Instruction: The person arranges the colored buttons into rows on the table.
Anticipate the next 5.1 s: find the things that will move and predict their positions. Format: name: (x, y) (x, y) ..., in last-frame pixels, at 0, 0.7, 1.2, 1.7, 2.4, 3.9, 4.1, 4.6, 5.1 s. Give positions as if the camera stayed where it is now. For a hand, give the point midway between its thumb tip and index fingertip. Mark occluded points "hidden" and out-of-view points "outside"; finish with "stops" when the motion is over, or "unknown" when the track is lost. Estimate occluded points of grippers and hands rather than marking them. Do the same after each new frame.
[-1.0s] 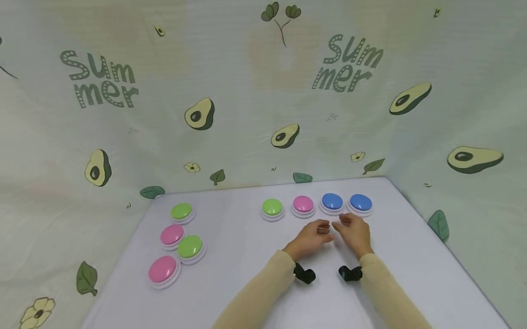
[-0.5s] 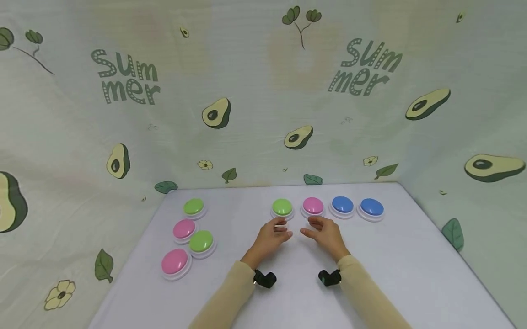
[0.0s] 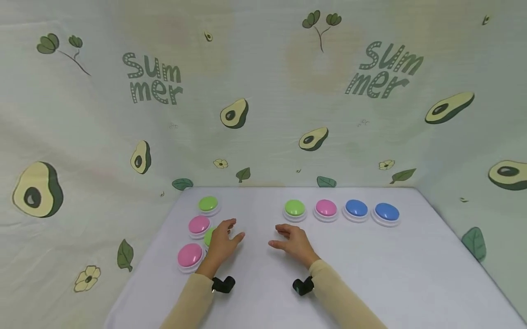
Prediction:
green button with white base: (210, 238) (216, 238) (224, 239) (236, 241) (259, 236) (298, 236) stops
left hand: (240, 229) (211, 245) (220, 248) (233, 247) (254, 241) (294, 240) (293, 241) (292, 241) (274, 237)
right hand: (274, 238) (244, 243) (244, 245) (246, 245) (266, 242) (306, 243) stops

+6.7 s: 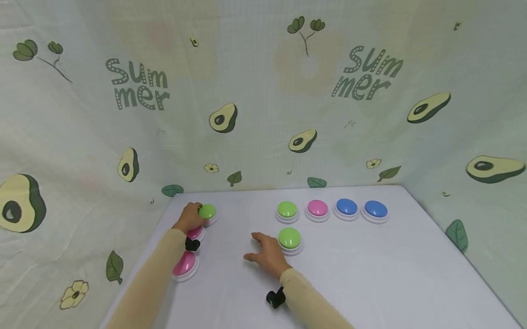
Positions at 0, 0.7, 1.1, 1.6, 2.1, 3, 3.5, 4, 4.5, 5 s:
green button with white base: (207, 213) (234, 229) (244, 235) (249, 234) (262, 226) (306, 224) (322, 230) (326, 233) stops
left hand: (204, 217) (229, 232) (238, 239) (243, 238) (257, 230) (303, 228) (320, 235) (325, 241) stops
right hand: (248, 249) (250, 242) (251, 240) (255, 238) (270, 230) (316, 228) (330, 234) (334, 238) stops

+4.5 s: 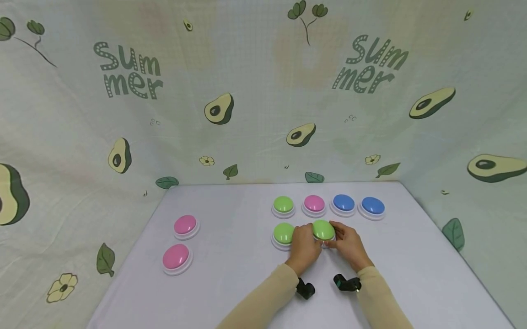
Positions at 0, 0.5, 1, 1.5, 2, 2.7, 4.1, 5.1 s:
pink button with white base: (185, 226) (185, 226) (185, 226) (185, 226) (186, 224) (201, 228) (240, 235) (285, 232)
left hand: (321, 240) (320, 240) (300, 228) (217, 222) (180, 230) (194, 235) (234, 240) (281, 236)
right hand: (332, 236) (332, 235) (331, 230) (308, 228) (273, 235) (249, 248) (247, 238) (294, 236)

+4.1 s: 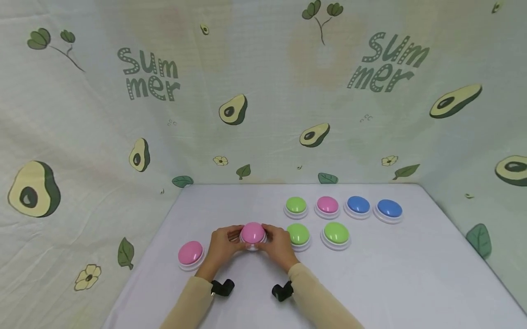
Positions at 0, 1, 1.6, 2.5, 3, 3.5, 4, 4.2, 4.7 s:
pink button with white base: (253, 234) (298, 232) (330, 236) (373, 234) stops
left hand: (247, 239) (293, 237) (326, 241) (368, 243) (375, 246) (376, 246) (376, 249) (376, 249) (375, 257)
right hand: (259, 237) (307, 237) (341, 242) (385, 242) stops

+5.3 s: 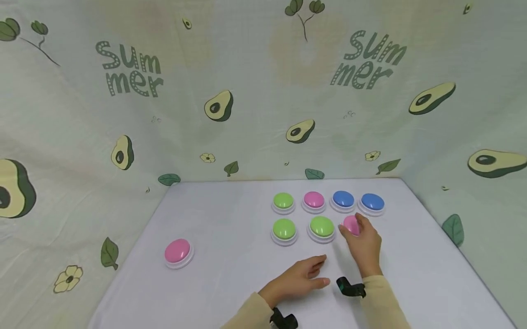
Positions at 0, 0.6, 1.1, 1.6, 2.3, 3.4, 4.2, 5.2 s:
pink button with white base: (178, 251) (178, 251) (179, 249) (205, 246) (221, 246) (274, 241) (352, 241) (392, 235)
left hand: (331, 272) (238, 247) (177, 249) (196, 252) (213, 254) (268, 248) (347, 249) (399, 250)
right hand: (353, 223) (272, 228) (238, 246) (234, 250) (230, 251) (282, 245) (363, 247) (406, 242)

